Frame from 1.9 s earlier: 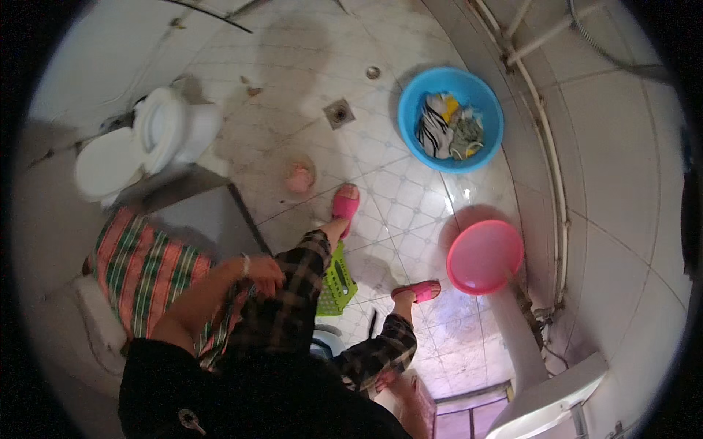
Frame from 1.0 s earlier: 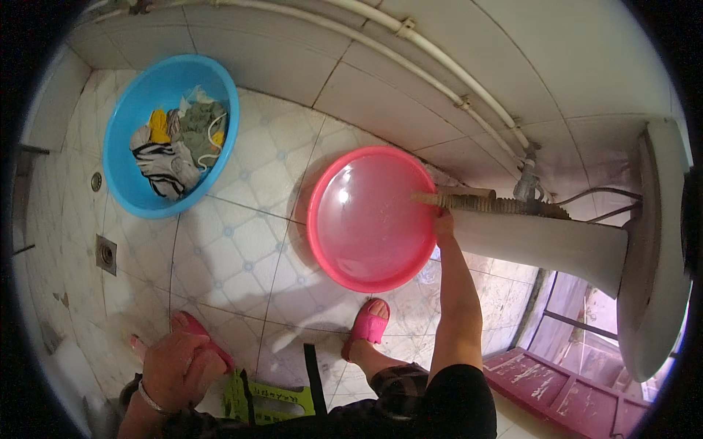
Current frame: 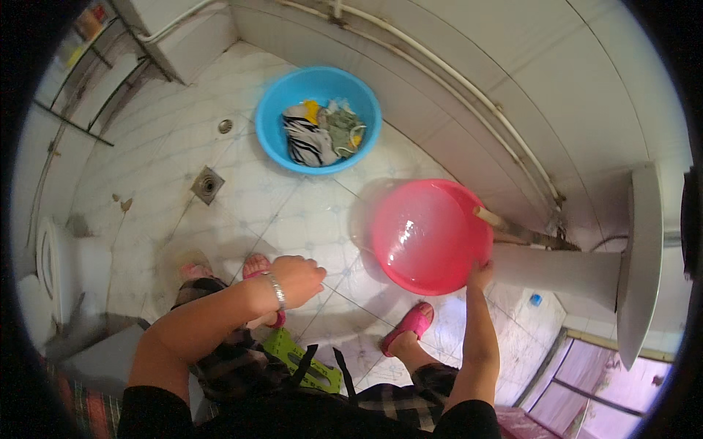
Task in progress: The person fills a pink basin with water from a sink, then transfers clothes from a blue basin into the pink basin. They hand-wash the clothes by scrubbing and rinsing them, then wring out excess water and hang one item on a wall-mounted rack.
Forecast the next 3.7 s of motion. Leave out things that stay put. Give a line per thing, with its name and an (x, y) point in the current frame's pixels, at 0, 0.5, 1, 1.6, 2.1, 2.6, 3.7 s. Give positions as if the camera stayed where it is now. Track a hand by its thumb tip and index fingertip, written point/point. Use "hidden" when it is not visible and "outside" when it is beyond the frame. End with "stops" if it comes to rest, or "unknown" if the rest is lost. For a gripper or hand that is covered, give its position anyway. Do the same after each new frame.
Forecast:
pink plastic basin: (432, 237) (416, 228) (375, 225) (390, 233) (408, 252) (402, 242) (405, 243)
left hand: (318, 289)/(313, 280) (325, 291)/(326, 285) (328, 289)/(335, 285) (338, 281)/(344, 272) (333, 286)/(338, 280) (332, 293)/(330, 289) (347, 248)/(339, 250)
right hand: (476, 260)/(483, 260) (467, 233)/(471, 233) (412, 223)/(418, 218) (437, 232)/(447, 228) (438, 275)/(441, 275) (431, 272)/(445, 275) (485, 249)/(487, 254)

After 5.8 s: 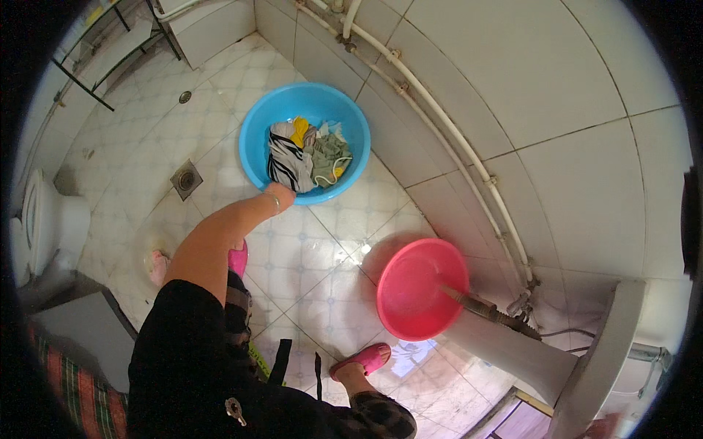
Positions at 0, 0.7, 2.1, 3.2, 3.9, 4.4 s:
pink plastic basin: (423, 289) (420, 284) (391, 301) (408, 275) stops
blue plastic basin: (305, 143) (314, 214) stops
yellow garment: (300, 131) (299, 215) (379, 290) stops
brown striped garment: (311, 138) (312, 206) (391, 268) stops
grey shorts with black stripes: (288, 162) (288, 162) (288, 162) (288, 162) (302, 240) (305, 237)
left hand: (284, 201)/(287, 199) (305, 208)/(311, 192) (381, 313)/(392, 300) (393, 352)/(395, 343) (408, 345)/(412, 335) (411, 344)/(415, 335)

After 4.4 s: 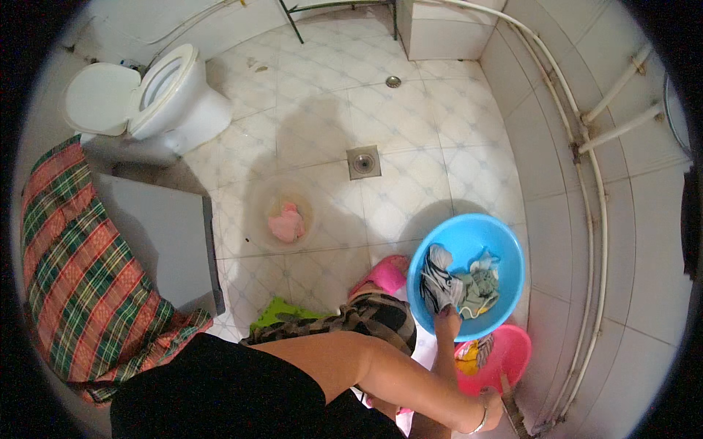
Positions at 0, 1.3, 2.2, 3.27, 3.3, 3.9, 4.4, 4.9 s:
yellow garment: (468, 360) (468, 360) (468, 360) (467, 351) (466, 351) (482, 367) (503, 393) (513, 372)
grey shorts with black stripes: (440, 285) (461, 284) (469, 281) (461, 278) stops
left hand: (475, 421)/(479, 415) (479, 421)/(481, 416) (511, 435)/(515, 427) (450, 412)/(452, 406) (449, 411)/(451, 406) (441, 407)/(445, 403) (448, 415)/(451, 410) (448, 414)/(450, 409)
right hand: (440, 313)/(447, 310) (487, 305)/(488, 307) (475, 319)/(483, 313) (461, 354)/(474, 348) (461, 352)/(474, 347) (486, 385)/(492, 380) (517, 415)/(527, 411) (522, 402)/(534, 398)

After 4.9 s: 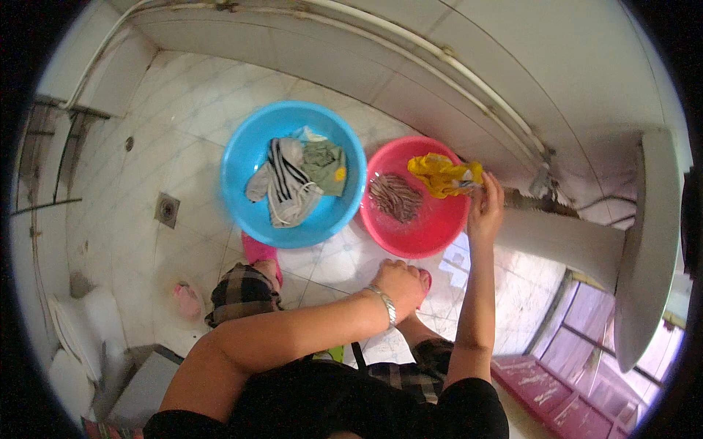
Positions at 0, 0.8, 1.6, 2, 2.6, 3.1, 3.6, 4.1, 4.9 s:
yellow garment: (445, 176) (419, 175) stops
left hand: (407, 292)/(407, 284) (418, 287)/(416, 269) (426, 279)/(430, 265) (424, 283)/(427, 271) (350, 267)/(355, 256) (332, 259)/(335, 244) (337, 264)/(343, 248) (348, 292)/(356, 276) (360, 273)/(359, 261)
right hand: (478, 192)/(484, 176) (302, 263)/(297, 242) (315, 262)/(312, 236) (314, 265)/(310, 239) (305, 318)/(306, 302) (294, 331)/(294, 317) (290, 338)/(290, 324) (298, 335)/(299, 321) (344, 325)/(342, 316)

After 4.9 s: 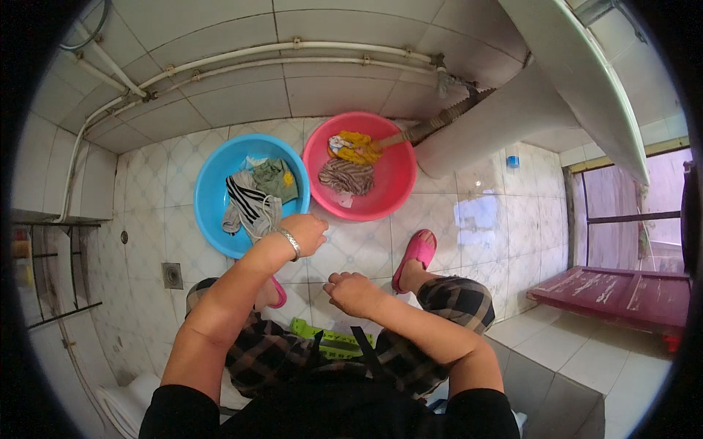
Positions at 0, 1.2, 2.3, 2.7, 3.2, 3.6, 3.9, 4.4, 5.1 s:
brown striped garment: (346, 177) (346, 177) (346, 177) (346, 177) (346, 177) (346, 177) (346, 177) (346, 171) (341, 135)
left hand: (323, 240)/(320, 231) (324, 236)/(324, 226) (327, 240)/(327, 231) (327, 242)/(326, 233) (327, 244)/(323, 239) (329, 244)/(327, 238) (329, 246)/(326, 239) (329, 251)/(329, 247) (346, 236)/(343, 234)
right hand: (337, 297)/(334, 291) (340, 298)/(339, 287) (331, 289)/(328, 279) (340, 291)/(337, 282) (341, 298)/(341, 289) (348, 298)/(344, 290) (346, 299)/(343, 289) (353, 193)/(358, 179) (384, 109)/(383, 109)

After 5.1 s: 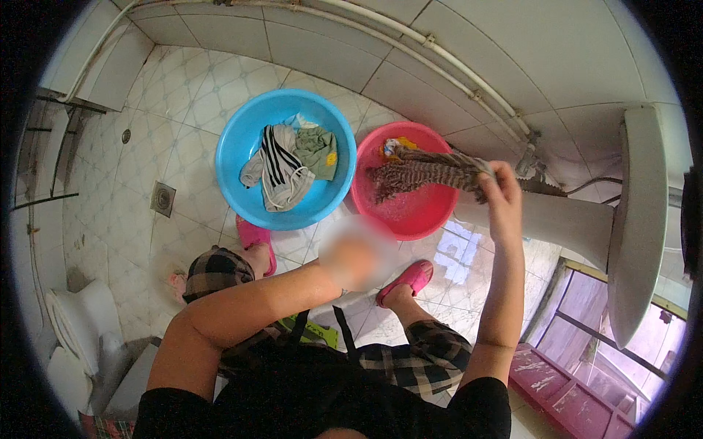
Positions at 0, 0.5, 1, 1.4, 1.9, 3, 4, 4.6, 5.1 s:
brown striped garment: (431, 175) (389, 184) (371, 184) (381, 187) (474, 195) (402, 198) (400, 245) (400, 234) (427, 201)
left hand: (380, 265)/(375, 259) (360, 267)/(355, 263) (341, 273)/(341, 266) (357, 246)/(363, 238) (413, 185)/(420, 153) (406, 148)/(423, 163) (405, 232)/(388, 188) (369, 197)/(367, 190) (386, 155)/(392, 149)
right hand: (481, 174)/(479, 171) (425, 206)/(426, 192) (390, 205)/(388, 193) (409, 216)/(409, 210) (530, 242)/(531, 220) (386, 212)/(416, 199) (425, 250)/(429, 223) (439, 268)/(443, 263) (497, 184)/(484, 182)

